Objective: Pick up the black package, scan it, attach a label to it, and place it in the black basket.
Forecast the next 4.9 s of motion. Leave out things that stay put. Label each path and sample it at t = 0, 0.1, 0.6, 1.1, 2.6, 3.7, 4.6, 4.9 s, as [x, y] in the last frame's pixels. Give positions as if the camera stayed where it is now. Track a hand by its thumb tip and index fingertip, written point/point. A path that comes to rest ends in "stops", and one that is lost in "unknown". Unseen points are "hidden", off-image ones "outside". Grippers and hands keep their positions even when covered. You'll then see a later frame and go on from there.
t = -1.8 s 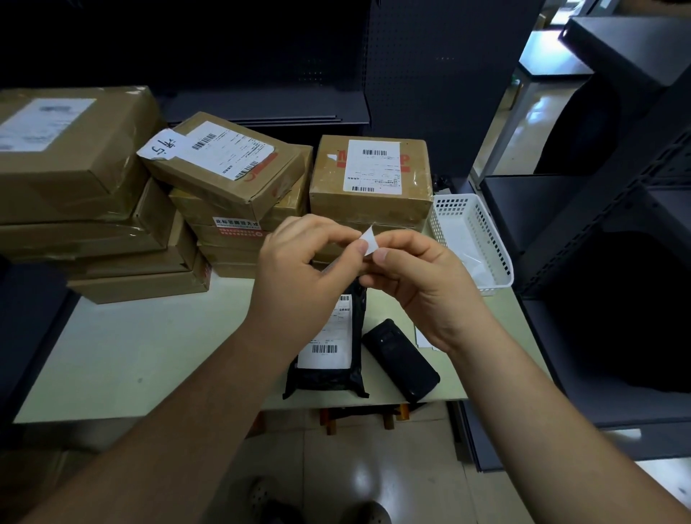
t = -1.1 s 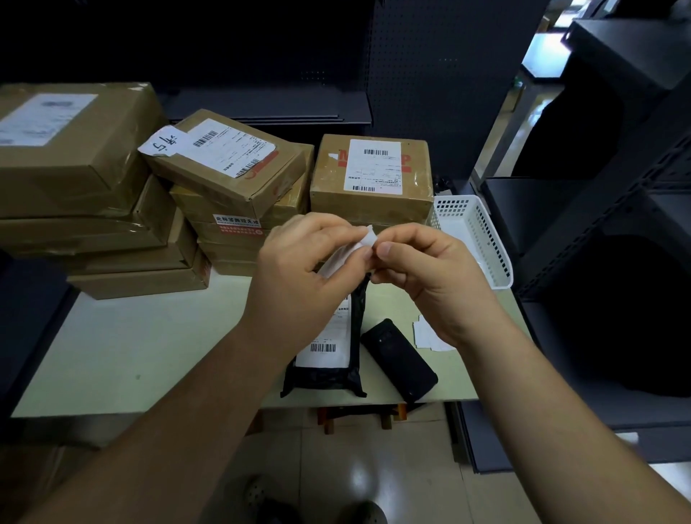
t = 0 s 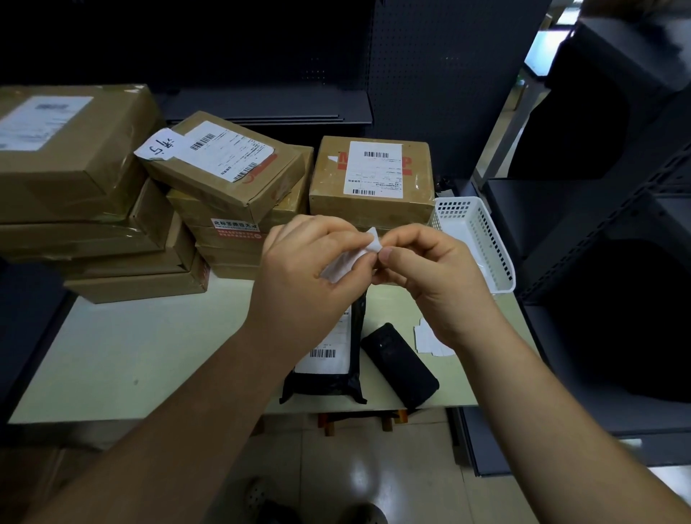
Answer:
white adhesive label: [353, 254] [356, 252] [358, 251] [382, 238] [373, 241] [397, 226] [392, 236] [391, 233]
left hand: [370, 246]/[366, 237] [370, 245]/[368, 235] [372, 247]/[371, 236] [371, 246]/[378, 228] [377, 238]/[384, 227] [379, 239]/[386, 227] [379, 240]/[384, 237] [376, 243]/[381, 243]
right hand: [377, 255]/[374, 252] [379, 252]/[377, 251] [383, 252]/[379, 252] [387, 247]/[384, 246] [392, 242]/[388, 241] [392, 244]/[393, 244] [392, 241]/[389, 250] [392, 246]/[389, 254]

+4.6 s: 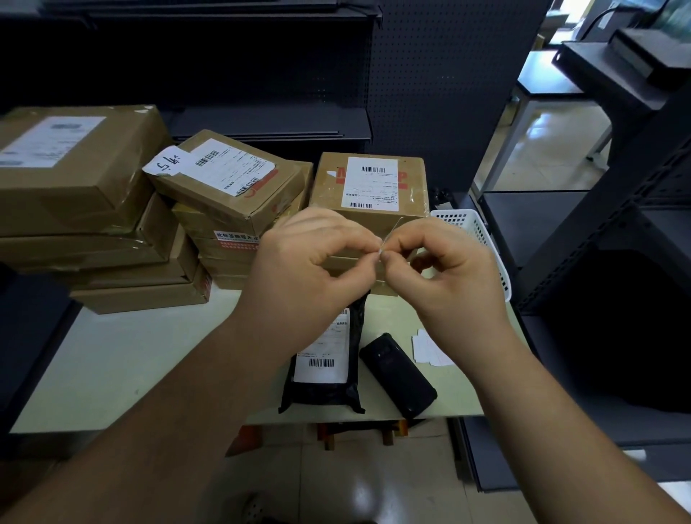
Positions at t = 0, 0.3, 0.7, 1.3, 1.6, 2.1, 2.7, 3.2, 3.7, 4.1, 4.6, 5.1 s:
white adhesive label: [383, 246] [382, 243] [381, 239] [367, 213] [363, 214] [376, 185] [431, 218] [442, 223] [445, 221] [454, 202] [462, 206] [430, 239]
left hand: [372, 251]/[377, 248] [369, 254]/[373, 254] [365, 251]/[375, 252] [364, 233]/[344, 185] [362, 230]/[336, 179] [406, 235]/[402, 218] [415, 229]/[424, 216] [426, 229]/[439, 220] [427, 236]/[439, 228] [429, 240]/[433, 229] [431, 255]/[434, 253] [407, 234]/[416, 242]
right hand: [383, 251]/[381, 260] [384, 256]/[381, 264] [380, 258]/[381, 261] [398, 246]/[394, 243] [400, 253]/[394, 245] [415, 239]/[418, 240] [440, 232]/[425, 235] [443, 243]/[436, 242] [435, 247]/[439, 246] [436, 248]/[443, 251] [431, 259]/[436, 265] [461, 252]/[451, 250]

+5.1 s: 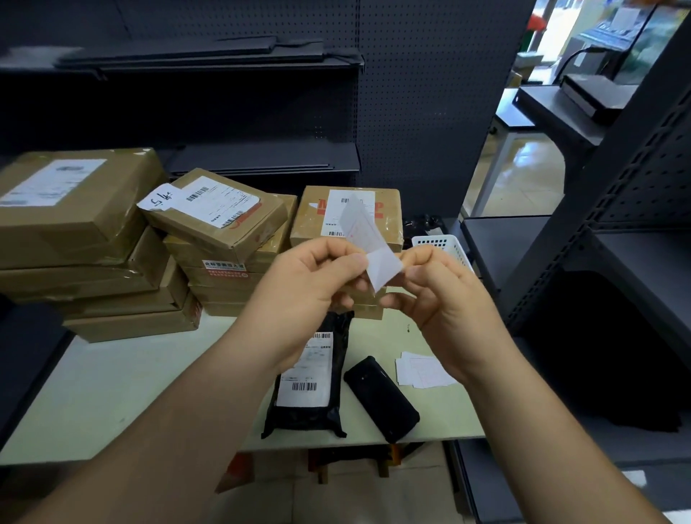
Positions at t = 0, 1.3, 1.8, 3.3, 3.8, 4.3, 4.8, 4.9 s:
white adhesive label: [378, 265] [414, 290] [387, 300] [308, 320] [307, 322] [311, 323] [307, 320] [305, 320]
translucent label backing paper: [360, 224] [455, 295] [462, 286] hidden hidden hidden hidden hidden
left hand: [360, 261]/[366, 267] [398, 285]/[405, 285] [381, 303]/[387, 303] [288, 321]/[289, 322] [288, 322]/[287, 324] [294, 318]/[289, 318] [289, 384]/[288, 368] [289, 401]/[289, 371]
right hand: [404, 275]/[395, 274] [463, 297]/[462, 292] [388, 318]/[389, 301] [325, 316]/[330, 318] [325, 316]/[327, 318] [325, 324]/[328, 314] [317, 389]/[332, 371] [314, 406]/[322, 377]

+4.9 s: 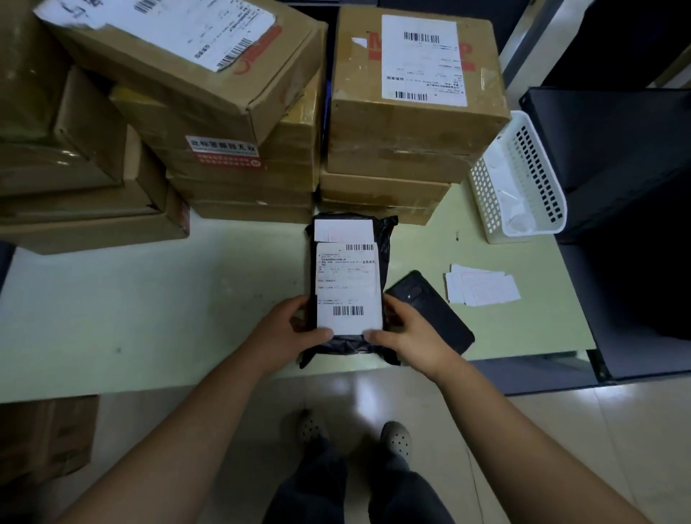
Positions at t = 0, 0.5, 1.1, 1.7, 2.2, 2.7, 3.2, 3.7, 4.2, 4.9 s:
white adhesive label: [343, 230] [358, 275] [379, 434] hidden hidden hidden hidden hidden hidden hidden
black plastic package: [348, 285] [354, 307] [352, 350] hidden hidden hidden hidden hidden hidden hidden
left hand: [332, 332]/[324, 294] [335, 354]/[318, 322] [281, 419]/[252, 376] unknown
right hand: [364, 336]/[368, 301] [369, 341]/[363, 325] [388, 399]/[383, 333] outside unknown

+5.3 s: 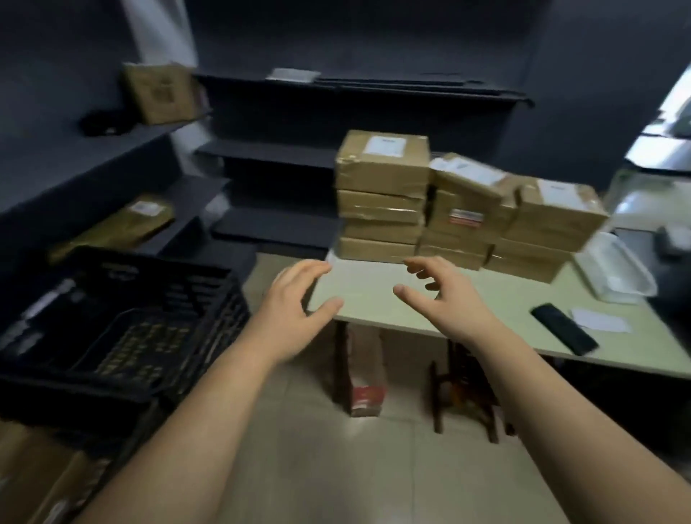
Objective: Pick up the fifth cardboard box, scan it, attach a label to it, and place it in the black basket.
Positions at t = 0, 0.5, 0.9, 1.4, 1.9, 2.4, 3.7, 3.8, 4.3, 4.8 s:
cardboard box with red print and shipping label: [559, 206] [559, 206] [559, 206] [559, 206] [561, 209] [584, 209] [493, 276] stops
black handheld scanner: [564, 328] [564, 328] [564, 328] [564, 328] [564, 328] [564, 328] [561, 324] [560, 325] [576, 273] [593, 265]
left hand: [338, 297]/[331, 265] [553, 253]/[544, 230] [561, 212]/[554, 198] [554, 201]/[533, 190] [561, 215]/[529, 203] [575, 226]/[551, 205] [482, 286]/[460, 269] stops
right hand: [395, 289]/[399, 264] [594, 267]/[591, 253] [602, 224]/[606, 214] [605, 211]/[620, 205] [600, 223]/[603, 212] [626, 234]/[643, 213] [556, 335]/[566, 320] [555, 334]/[565, 320] [581, 280]/[569, 259] [601, 271]/[577, 253]

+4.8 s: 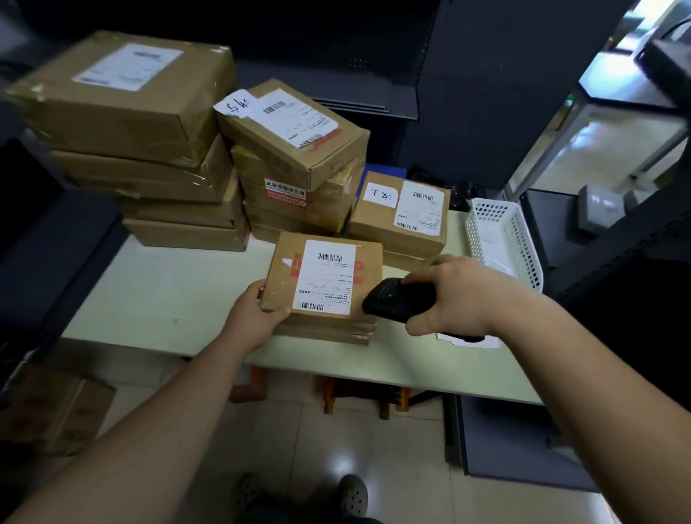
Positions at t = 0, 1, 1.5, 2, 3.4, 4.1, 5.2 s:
black handheld scanner: [408, 303] [413, 282] [426, 285] [432, 307] [412, 340] stops
white adhesive label: hidden hidden hidden hidden [472, 302] [404, 230] [481, 143]
left hand: [289, 307]/[271, 280] [316, 300]/[294, 272] [318, 298]/[295, 270] [335, 294]/[317, 268] [392, 282]/[382, 259] [408, 236]/[397, 218] [489, 157]/[488, 143]
right hand: [404, 324]/[396, 276] [410, 300]/[404, 260] [421, 302]/[422, 265] [423, 331]/[437, 293] [495, 302]/[490, 304] [414, 232]/[418, 230] [502, 160]/[472, 157]

